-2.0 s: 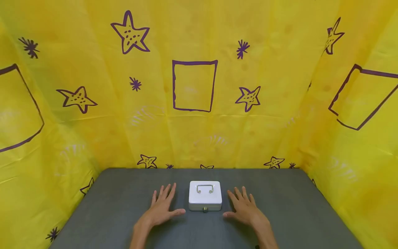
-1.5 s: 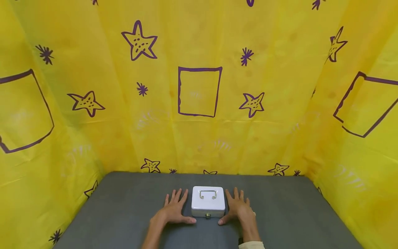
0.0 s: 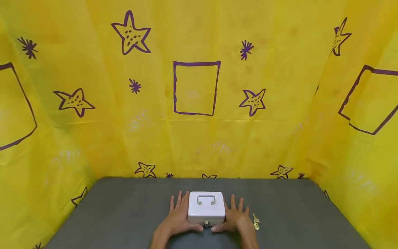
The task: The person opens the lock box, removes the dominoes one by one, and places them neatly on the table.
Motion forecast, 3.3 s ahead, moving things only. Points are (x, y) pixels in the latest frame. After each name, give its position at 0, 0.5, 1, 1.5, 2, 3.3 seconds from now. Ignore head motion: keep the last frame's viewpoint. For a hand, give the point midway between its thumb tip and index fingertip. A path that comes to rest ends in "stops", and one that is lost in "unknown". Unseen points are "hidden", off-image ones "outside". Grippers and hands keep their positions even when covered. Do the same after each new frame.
left hand: (194, 213) (194, 206) (194, 208) (194, 204) stops
right hand: (215, 216) (214, 212) (213, 213) (215, 219) (215, 218) (259, 219)

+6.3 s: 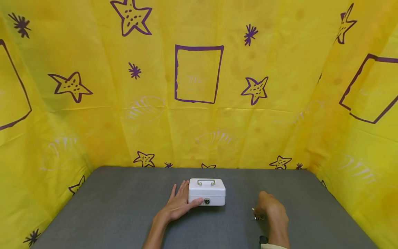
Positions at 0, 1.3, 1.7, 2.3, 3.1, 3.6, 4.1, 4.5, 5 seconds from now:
bunch of small keys: (256, 214) hidden (253, 219) (236, 204) (223, 202) (217, 206) (212, 206) (211, 206) (208, 208)

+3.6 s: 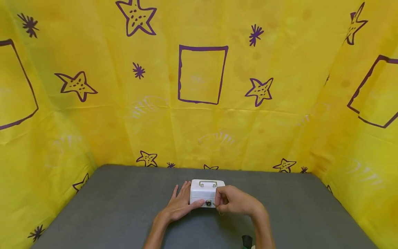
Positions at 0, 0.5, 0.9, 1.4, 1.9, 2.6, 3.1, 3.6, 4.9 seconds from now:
bunch of small keys: (218, 208) (214, 209) (213, 209) (210, 211) (209, 211) (209, 207) (209, 208) (209, 207) (209, 210)
right hand: (217, 211) (212, 208) (210, 207) (202, 211) (205, 210) (207, 207) stops

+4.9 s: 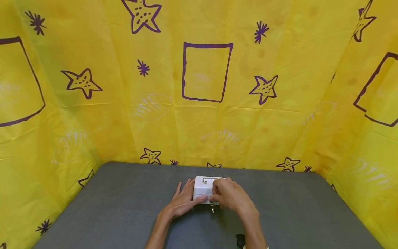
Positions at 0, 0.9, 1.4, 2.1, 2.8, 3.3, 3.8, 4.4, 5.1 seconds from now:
white metal lock box: (211, 190) (211, 194) (212, 198) stops
bunch of small keys: (213, 207) (209, 225) stops
left hand: (199, 189) (199, 193) (199, 199) stops
right hand: (210, 202) (214, 200) (217, 195) (217, 205) (215, 202) (217, 204) (218, 205) (218, 194) (222, 171)

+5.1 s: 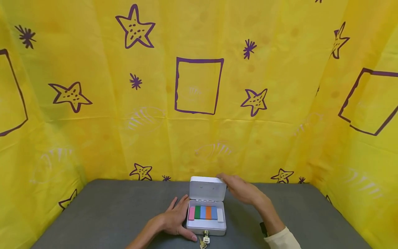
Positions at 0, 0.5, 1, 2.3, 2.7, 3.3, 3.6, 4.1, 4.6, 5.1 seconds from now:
white domino: (220, 214) (220, 214) (220, 214) (220, 214) (220, 214) (219, 215) (219, 216) (219, 216) (228, 210) (248, 220)
right hand: (217, 183) (218, 182) (218, 192) (221, 220) (221, 219) (221, 222) (220, 222) (218, 218) (228, 211) (248, 216)

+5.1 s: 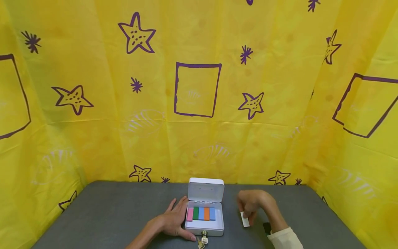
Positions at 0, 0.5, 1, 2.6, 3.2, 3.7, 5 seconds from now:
right hand: (246, 216) (247, 219) (245, 220) (210, 213) (210, 216) (212, 218) (207, 208)

